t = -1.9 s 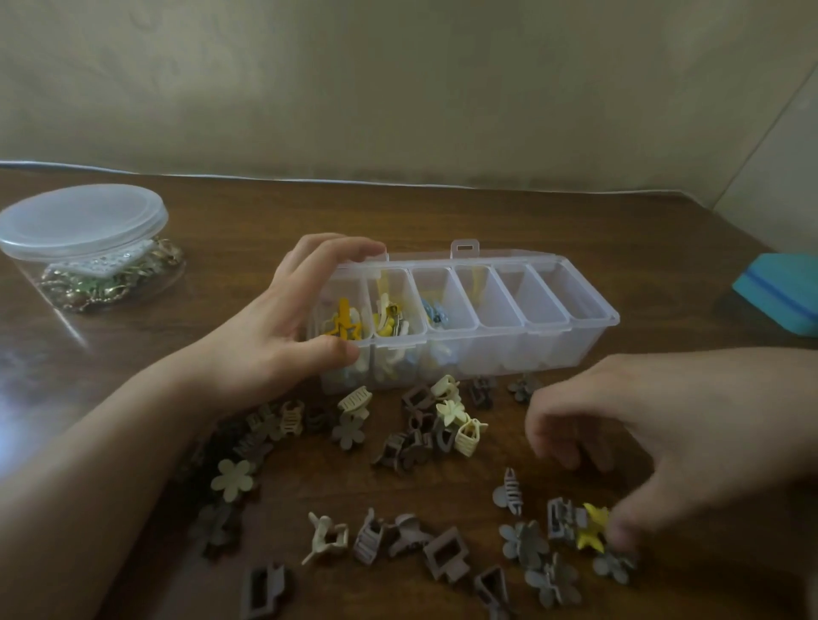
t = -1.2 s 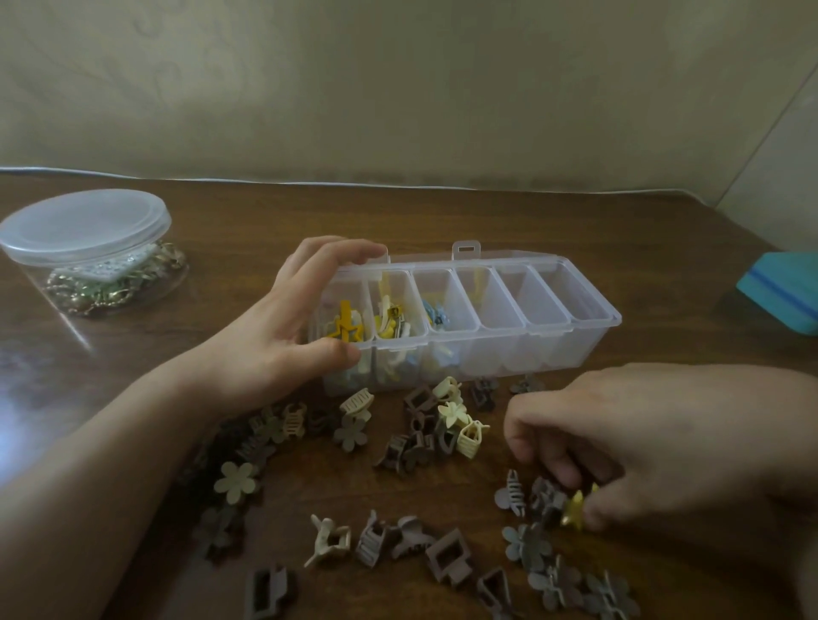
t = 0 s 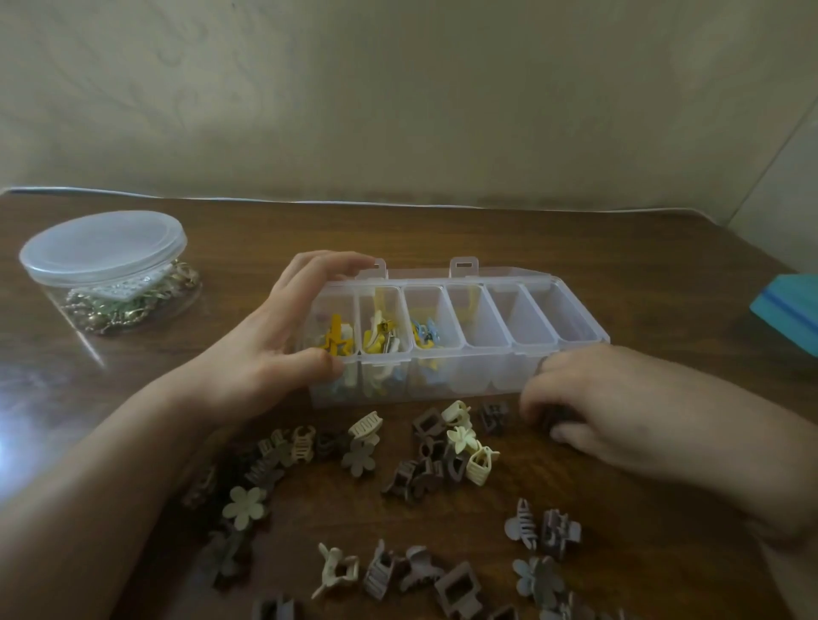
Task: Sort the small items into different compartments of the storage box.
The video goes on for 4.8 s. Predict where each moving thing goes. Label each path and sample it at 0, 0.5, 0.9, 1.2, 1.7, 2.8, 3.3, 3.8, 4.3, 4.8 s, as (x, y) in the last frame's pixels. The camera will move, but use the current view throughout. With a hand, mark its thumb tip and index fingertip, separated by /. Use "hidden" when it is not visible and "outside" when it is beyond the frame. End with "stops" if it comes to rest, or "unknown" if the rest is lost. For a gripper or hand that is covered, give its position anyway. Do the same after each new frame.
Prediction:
dark flower claw clip: (552, 415) (476, 325) hidden hidden hidden hidden hidden hidden hidden hidden
small dark claw clip: (493, 415) (493, 415) (493, 415) (490, 364) hidden hidden hidden hidden hidden hidden
cream flower claw clip: (463, 438) (463, 438) (463, 438) (463, 438) (463, 438) (463, 438) (493, 445) (529, 420) (553, 409) (519, 439)
dark half-moon claw clip: (455, 467) (455, 467) (455, 467) (455, 467) (455, 467) (455, 467) (479, 473) (493, 448) (510, 417) (510, 417)
right hand: (526, 430)/(488, 414) (477, 329)/(468, 310) (485, 405)/(464, 382) (492, 386)/(468, 353) (477, 406)/(489, 400) (466, 466)/(422, 427) (489, 480)/(464, 428) (513, 463)/(491, 436) (542, 442)/(491, 393) (512, 462)/(481, 416)

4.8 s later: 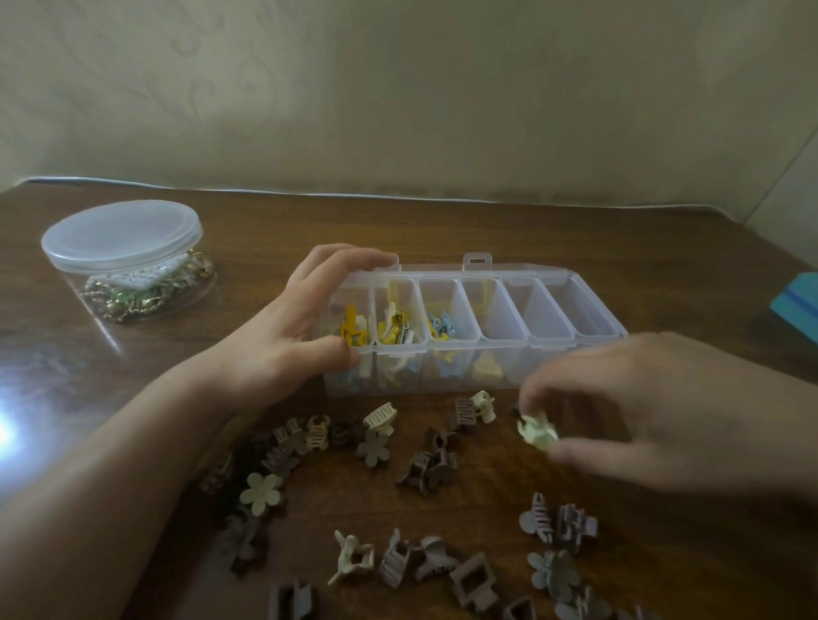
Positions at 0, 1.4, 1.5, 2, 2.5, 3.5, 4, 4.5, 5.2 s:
dark half-moon claw clip: (534, 408) (534, 408) (534, 408) (520, 436) (509, 470) hidden hidden hidden hidden
small brown square claw clip: (464, 413) (464, 413) (464, 413) (464, 413) (464, 413) (477, 430) hidden hidden hidden
right hand: (529, 455)/(498, 409) (516, 301)/(523, 302) (537, 319)/(535, 327) (504, 430)/(497, 408) (491, 501)/(463, 449) (459, 452)/(431, 405) (507, 289)/(511, 277) (460, 449)/(403, 427) (544, 324)/(529, 305)

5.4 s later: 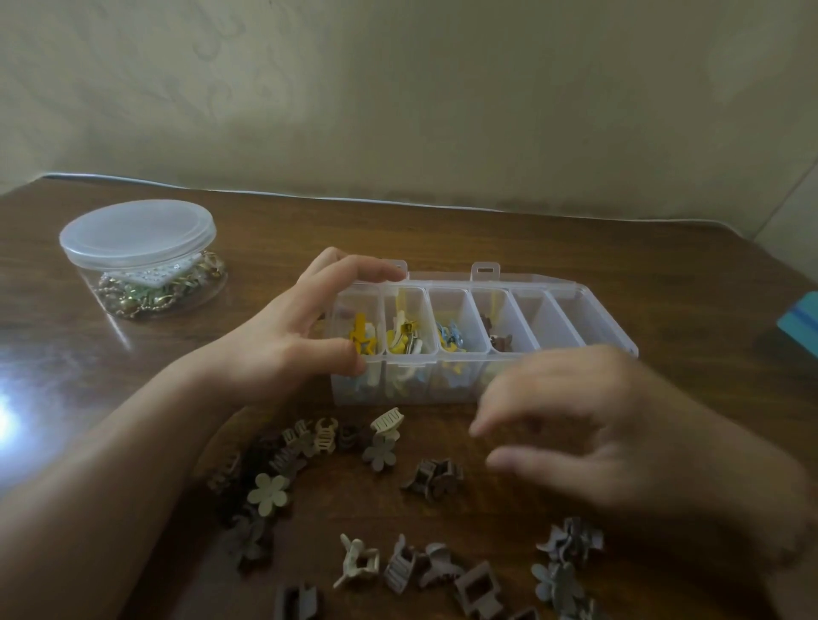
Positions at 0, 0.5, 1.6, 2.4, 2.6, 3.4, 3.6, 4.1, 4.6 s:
brown flower claw clip: (444, 477) (513, 331) hidden hidden hidden hidden hidden hidden hidden
brown open-frame claw clip: (421, 478) (421, 478) (534, 314) hidden hidden hidden hidden hidden hidden
gray square claw clip: (582, 538) (582, 538) (582, 538) (580, 526) (581, 447) hidden hidden hidden hidden
gray rounded claw clip: (555, 543) (555, 543) (555, 543) (555, 543) (555, 543) (557, 541) (569, 514) hidden hidden
gray flower claw clip: (556, 584) (556, 584) (556, 584) (556, 584) (556, 584) (556, 584) (556, 584) (556, 584) (544, 536)
left hand: (362, 366)/(411, 282) (363, 365)/(411, 283) (362, 366)/(413, 284) (361, 367)/(412, 285) (356, 367)/(404, 283) (372, 377)/(395, 283) (371, 377)/(396, 287) stops
right hand: (488, 451)/(466, 426) (523, 358)/(525, 335) (528, 324)/(537, 308) (570, 554)/(536, 493) (578, 462)/(555, 432) (559, 548)/(527, 530) (567, 517)/(549, 507) (556, 392)/(545, 378) (555, 537)/(529, 524)

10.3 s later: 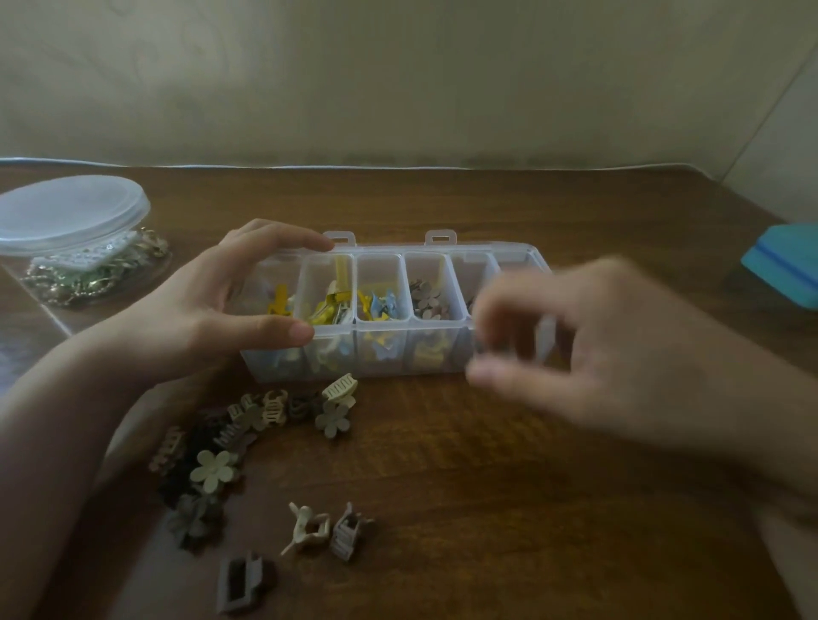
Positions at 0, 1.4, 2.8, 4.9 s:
taupe flower claw clip: (332, 419) (332, 419) (356, 439) hidden

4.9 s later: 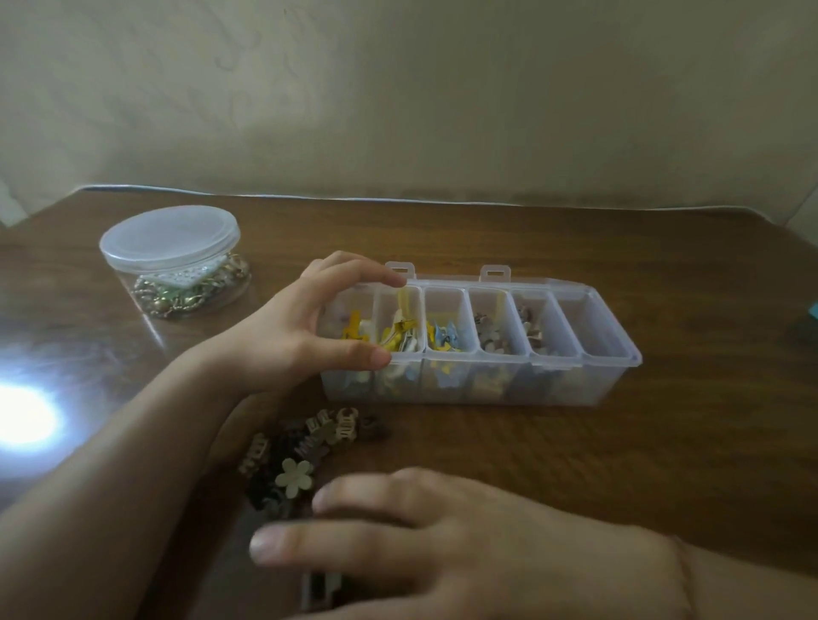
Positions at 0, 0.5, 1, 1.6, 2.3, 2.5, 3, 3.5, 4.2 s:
dark rectangular claw clip: (320, 589) (571, 281) hidden hidden hidden hidden hidden hidden hidden
dark brown mini claw clip: (371, 427) (371, 427) (466, 361) (590, 276) hidden hidden hidden hidden hidden
khaki flower claw clip: (321, 427) (321, 427) (321, 427) (321, 427) (321, 427) (321, 427) (321, 427) (409, 366) (542, 273)
left hand: (388, 361)/(409, 287) (386, 362)/(412, 286) (388, 360)/(410, 290) (387, 360)/(411, 286) (389, 357)/(409, 286) (387, 360)/(407, 286) (366, 359)/(391, 276) (366, 357)/(395, 277) (363, 358)/(383, 275)

